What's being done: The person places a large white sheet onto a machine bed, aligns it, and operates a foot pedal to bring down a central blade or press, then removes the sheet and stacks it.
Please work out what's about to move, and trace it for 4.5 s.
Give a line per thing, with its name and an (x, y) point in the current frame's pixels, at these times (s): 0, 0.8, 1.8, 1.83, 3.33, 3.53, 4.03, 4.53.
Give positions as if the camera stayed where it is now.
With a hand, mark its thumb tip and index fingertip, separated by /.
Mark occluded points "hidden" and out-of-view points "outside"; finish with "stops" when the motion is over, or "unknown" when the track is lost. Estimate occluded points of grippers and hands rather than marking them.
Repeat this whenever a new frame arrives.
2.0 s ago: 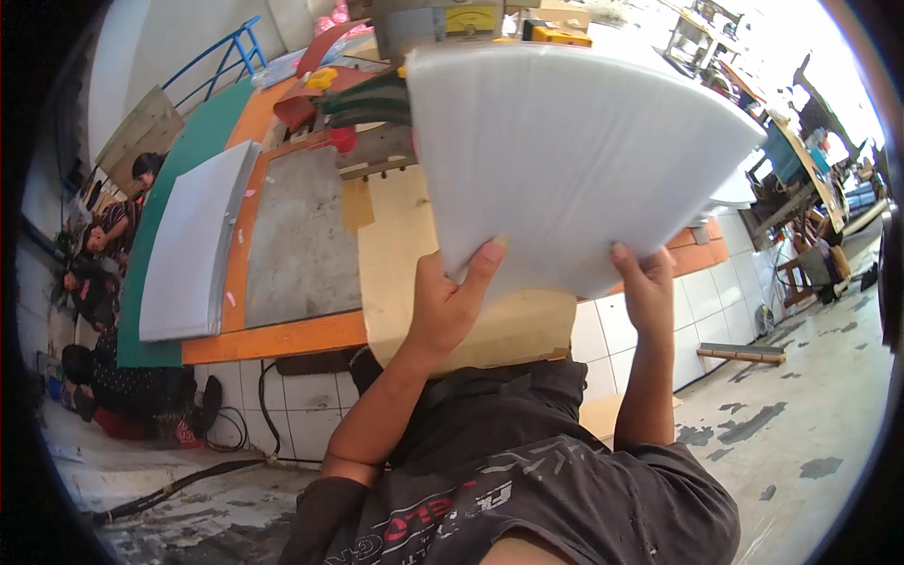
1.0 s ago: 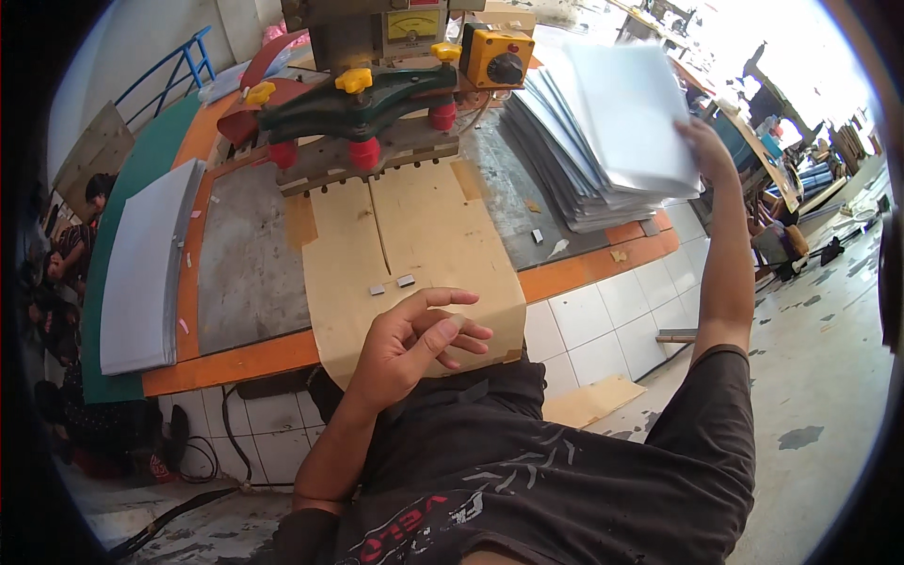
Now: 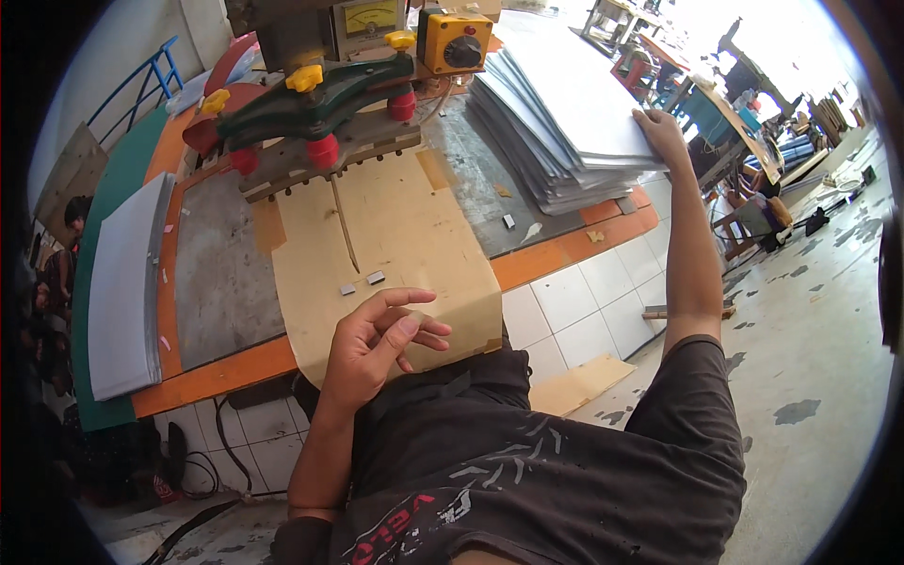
white plastic sheet: (582, 92) (563, 91) (521, 100) stops
white plastic sheet: (124, 287) (124, 287) (124, 287) (124, 287) (117, 276) (117, 283) (116, 284) (75, 263)
left hand: (409, 316)/(426, 293) (384, 314)/(400, 294) (304, 308)/(312, 283) (287, 303)/(296, 278) (91, 342)/(100, 329) (103, 335)/(101, 327) (98, 339)/(93, 328) unknown
right hand: (633, 108)/(641, 116) (621, 110)/(644, 117) (638, 110)/(659, 96) (648, 112)/(669, 99) (590, 209)/(587, 194) (575, 215)/(571, 202) (486, 248)/(481, 232) (367, 358)/(350, 355)

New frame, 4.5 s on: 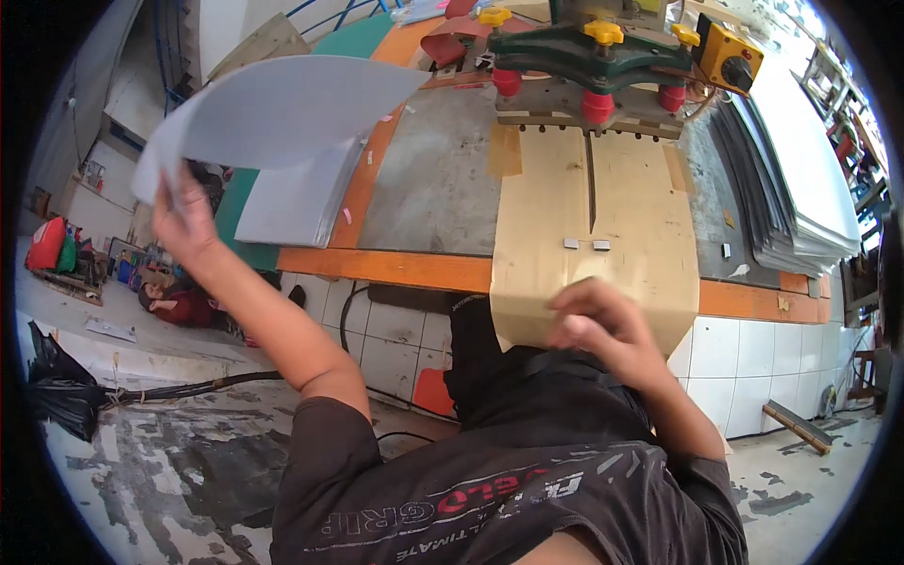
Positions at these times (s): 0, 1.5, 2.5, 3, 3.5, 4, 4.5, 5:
white plastic sheet: (275, 110) (412, 241) (355, 133) (372, 131) (387, 128) (417, 280) (483, 265) (584, 193)
left hand: (155, 180)/(168, 149) (299, 277)/(296, 252) (266, 231)/(257, 217) (275, 231)/(267, 220) (267, 232)/(262, 222) (284, 258)/(287, 255) (337, 215)/(341, 211) (465, 147)/(462, 148)
right hand: (576, 314)/(555, 303) (529, 230)/(514, 196) (516, 145)/(509, 127) (525, 145)/(520, 128) (531, 177)/(527, 152) (510, 290)/(497, 276) (604, 290)/(594, 273) (695, 182)/(701, 168)

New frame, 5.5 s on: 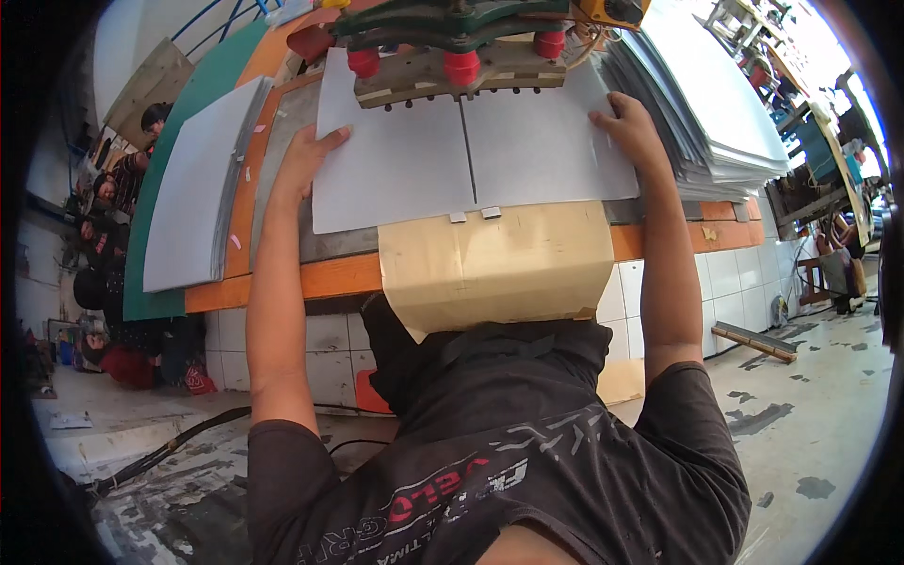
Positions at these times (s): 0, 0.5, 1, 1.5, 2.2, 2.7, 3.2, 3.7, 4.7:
left hand: (348, 124)/(348, 125) (335, 131)/(337, 130) (334, 129)/(337, 129) (335, 133)/(338, 134) (327, 137)/(326, 139) (324, 211)/(313, 185) (331, 232)/(322, 211) (329, 226)/(322, 212) (318, 218)/(317, 211)
right hand: (592, 111)/(599, 104) (585, 117)/(600, 105) (587, 122)/(605, 103) (598, 117)/(600, 104) (604, 119)/(601, 104) (620, 187)/(618, 168) (616, 196)/(616, 174) (598, 91)/(583, 72) (588, 81)/(575, 62)

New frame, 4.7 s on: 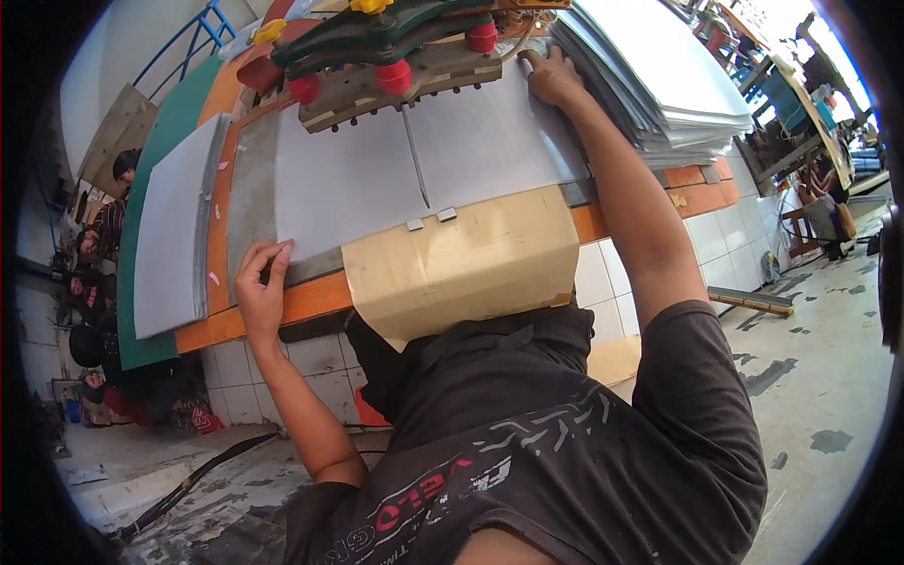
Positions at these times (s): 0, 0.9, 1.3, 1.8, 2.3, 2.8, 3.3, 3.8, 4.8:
left hand: (286, 247)/(285, 239) (287, 176)/(274, 165) (278, 168)/(279, 171) (278, 169)/(278, 175) (276, 170)/(275, 171) (285, 235)/(275, 212) (295, 243)/(288, 226) (271, 221)/(269, 210) (282, 153)/(273, 150)
right hand: (536, 68)/(520, 51) (541, 73)/(526, 52) (537, 68)/(524, 51) (537, 68)/(521, 51) (542, 77)/(532, 60) (586, 170)/(579, 153) (584, 174)/(581, 157) (578, 131)/(576, 113) (524, 75)/(545, 71)

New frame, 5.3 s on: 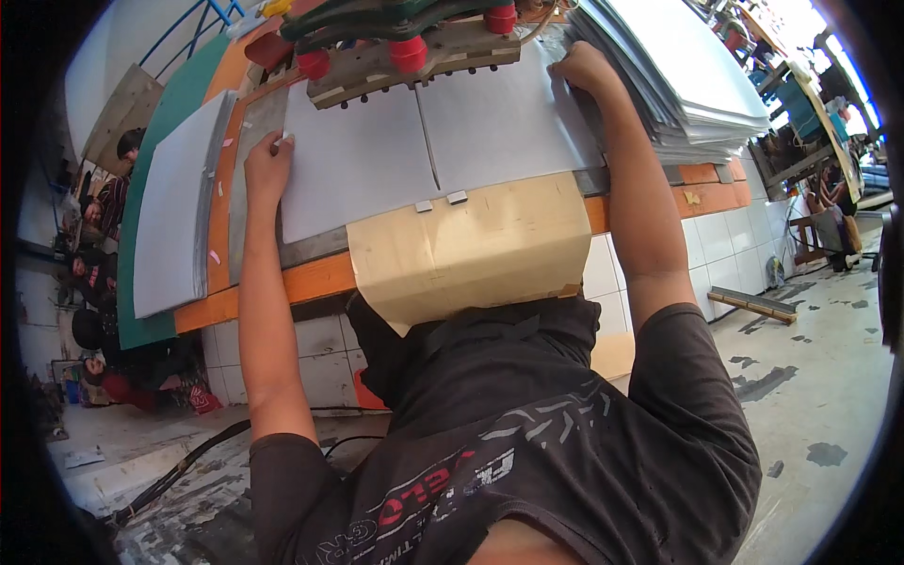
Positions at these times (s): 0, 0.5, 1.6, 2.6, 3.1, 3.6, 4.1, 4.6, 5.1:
left hand: (290, 133)/(280, 127) (294, 135)/(279, 125) (286, 136)/(280, 130) (288, 139)/(282, 131) (290, 135)/(284, 127) (270, 185)/(264, 173) (294, 249)/(288, 233) (298, 252)/(293, 231) (301, 249)/(295, 227)
right hand: (551, 69)/(567, 65) (550, 65)/(569, 74) (551, 65)/(565, 71) (552, 64)/(569, 75) (559, 65)/(574, 74) (583, 164)/(586, 164) (536, 209)/(551, 224) (521, 212)/(534, 225) (520, 215)/(534, 232)

